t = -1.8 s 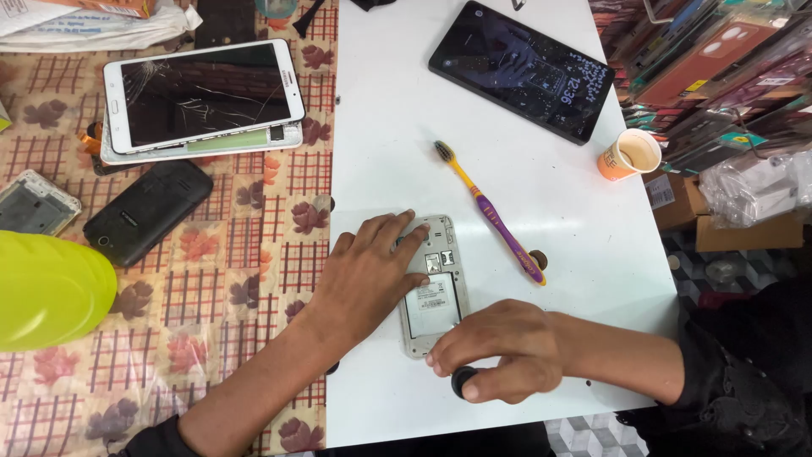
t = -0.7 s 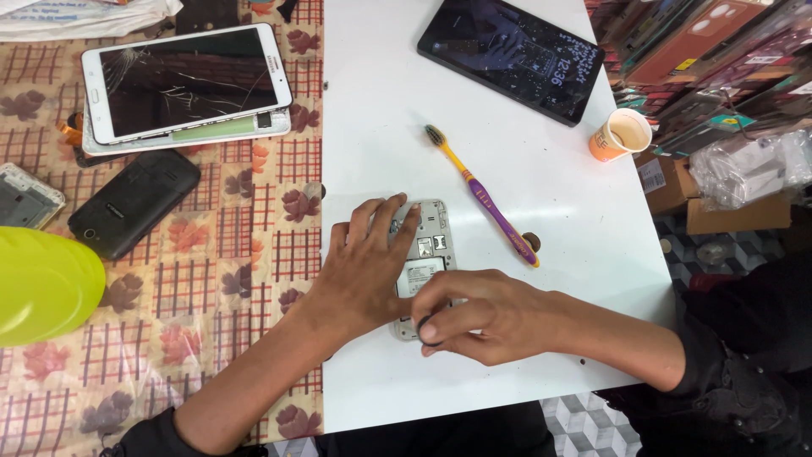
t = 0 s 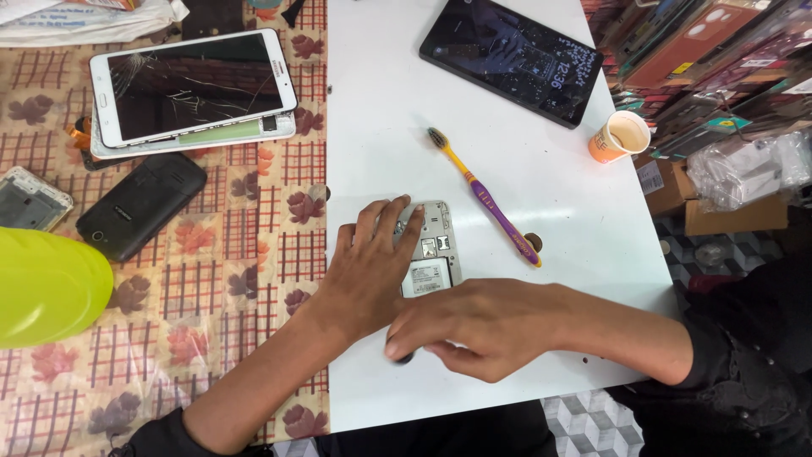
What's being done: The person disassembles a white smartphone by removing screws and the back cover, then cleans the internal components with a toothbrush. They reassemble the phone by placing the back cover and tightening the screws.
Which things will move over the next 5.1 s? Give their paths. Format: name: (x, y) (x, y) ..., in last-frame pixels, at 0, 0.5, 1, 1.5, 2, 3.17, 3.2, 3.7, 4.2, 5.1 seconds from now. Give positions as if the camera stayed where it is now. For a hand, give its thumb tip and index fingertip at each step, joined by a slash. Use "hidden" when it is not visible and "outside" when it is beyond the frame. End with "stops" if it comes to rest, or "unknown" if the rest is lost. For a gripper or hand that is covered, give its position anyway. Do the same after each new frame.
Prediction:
green and black screwdriver: (402, 350) (399, 360) (407, 333) (416, 318) (414, 315) (416, 316) (413, 322) (415, 311) (484, 280) (489, 263)
white smartphone with open back: (426, 268) (426, 269) (423, 268) (420, 267) (405, 259) stops
left hand: (425, 302)/(415, 209) (411, 303)/(414, 212) (420, 304)/(413, 210) (413, 277)/(405, 210) (396, 255)/(391, 201) (397, 254)/(393, 198) (397, 254)/(393, 199) (401, 255)/(393, 200) (405, 309)/(432, 250) (281, 241)/(295, 235)
right hand: (432, 347)/(394, 345) (412, 375)/(387, 370) (428, 353)/(406, 341) (428, 337)/(412, 317) (417, 343)/(413, 322) (429, 334)/(421, 324) (427, 341)/(422, 328) (419, 331)/(412, 319) (466, 297)/(502, 269) (483, 284)/(499, 247)

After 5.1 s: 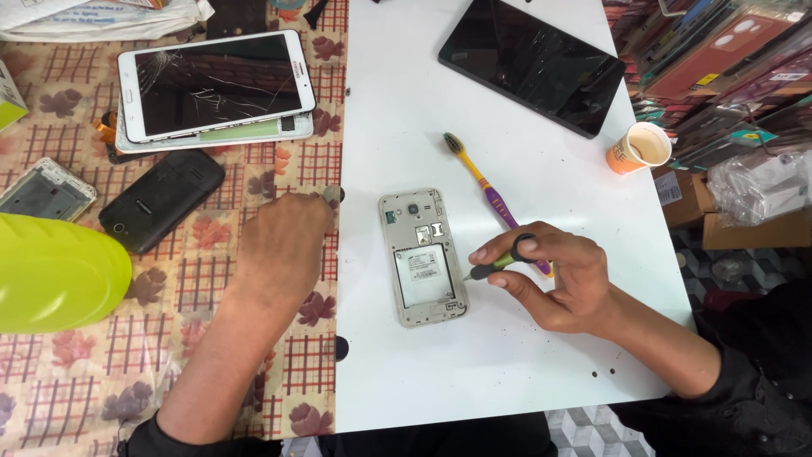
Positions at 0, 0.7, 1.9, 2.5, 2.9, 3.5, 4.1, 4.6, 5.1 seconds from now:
green and black screwdriver: (501, 261) (490, 300) (474, 306) (474, 305) (475, 304) (472, 310) stops
left hand: (295, 236)/(309, 230) (436, 315)/(430, 214) stops
right hand: (495, 283)/(512, 246) (484, 318)/(503, 288) (473, 321)/(494, 287) (457, 326)/(492, 284) (469, 325)/(487, 292) (473, 325)/(479, 303) (488, 319)/(488, 305) (462, 331)/(481, 309) (473, 332)/(490, 311)

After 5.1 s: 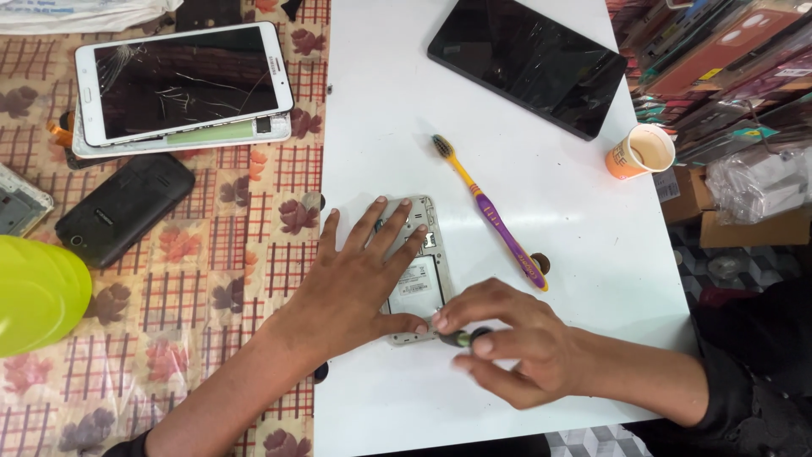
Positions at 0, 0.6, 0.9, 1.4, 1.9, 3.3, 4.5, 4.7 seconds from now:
green and black screwdriver: (464, 339) (463, 343) (515, 338) (550, 304) (551, 301) (503, 302) (481, 310) (483, 322)
left hand: (423, 333)/(421, 226) (423, 336)/(420, 232) (431, 342)/(442, 319) (433, 333)/(443, 324) (424, 333)/(434, 318) (281, 236)/(299, 217) unknown
right hand: (461, 356)/(478, 342) (459, 344)/(466, 343) (493, 341)/(550, 322) (514, 314)/(608, 281) (517, 311)/(613, 270) (484, 320)/(531, 276) (476, 325)/(487, 290) (487, 330)/(486, 307)

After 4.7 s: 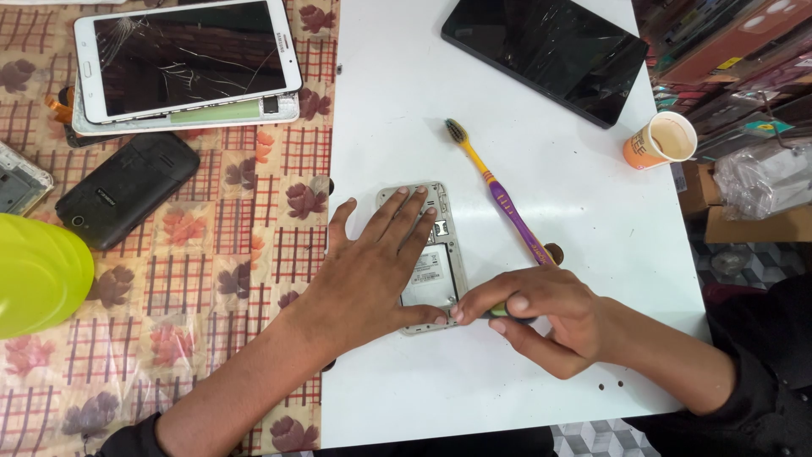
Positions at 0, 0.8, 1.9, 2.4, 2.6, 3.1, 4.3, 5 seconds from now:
green and black screwdriver: (497, 310) (493, 333) (485, 323) (489, 308) (493, 310) (493, 311) (494, 321) (492, 319)
right hand: (499, 319)/(504, 294) (492, 345)/(501, 359) (478, 334)/(497, 329) (481, 347)/(508, 309) (498, 331)/(512, 313) (496, 316)/(508, 305) (477, 329)/(498, 326) (488, 330)/(495, 328)

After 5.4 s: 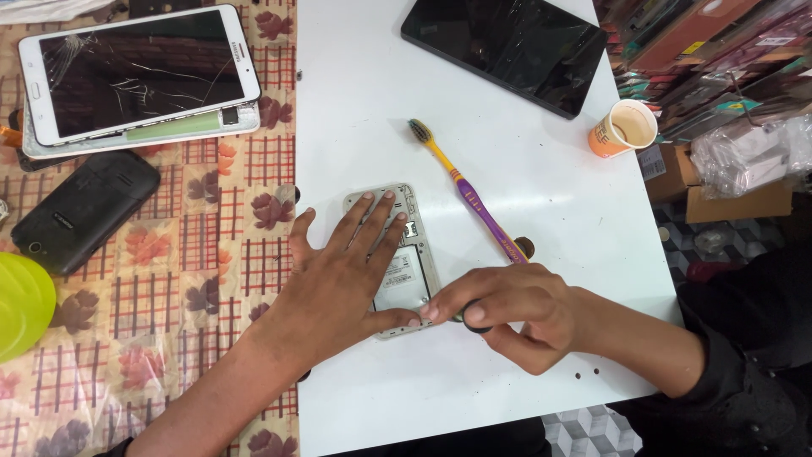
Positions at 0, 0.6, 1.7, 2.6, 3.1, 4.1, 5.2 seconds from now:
green and black screwdriver: (462, 316) (487, 319) (478, 312) (453, 336) (448, 346) (431, 372) (439, 352)
white smartphone with open back: (393, 260) (393, 259) (391, 262) (413, 269) (413, 269) (415, 274) (418, 277)
left hand: (416, 326)/(397, 222) (422, 333)/(426, 262) (240, 237)/(252, 250) (420, 326)/(412, 229) (423, 331)/(414, 229) (418, 340)/(417, 234) (416, 336)/(418, 235)
right hand: (478, 314)/(471, 312) (456, 333)/(489, 317) (454, 331)/(490, 296) (435, 359)/(457, 334) (424, 364)/(450, 346) (436, 399)/(452, 380) (451, 359)/(445, 357)

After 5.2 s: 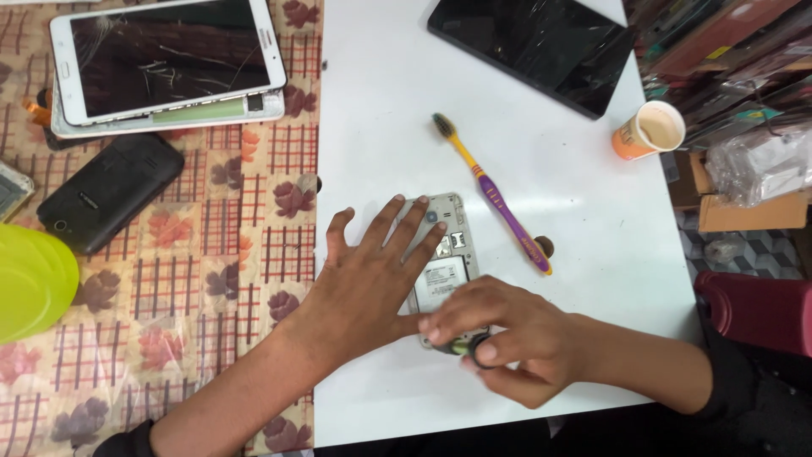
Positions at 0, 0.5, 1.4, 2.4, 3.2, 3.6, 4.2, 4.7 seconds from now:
green and black screwdriver: (462, 347) (461, 352) (477, 355) (469, 359) (470, 362) (515, 352) (534, 304) (513, 256)
left hand: (432, 329)/(439, 228) (436, 328)/(440, 227) (439, 318)/(442, 225) (423, 321)/(441, 252) (422, 323)/(439, 252) (424, 355)/(447, 314) (251, 232)/(268, 241) (260, 229)/(282, 217)
right hand: (470, 354)/(474, 352) (457, 359)/(466, 355) (459, 356)/(494, 357) (455, 356)/(482, 358) (453, 358)/(483, 363) (476, 351)/(535, 350) (522, 326)/(525, 297) (486, 269)/(552, 242)

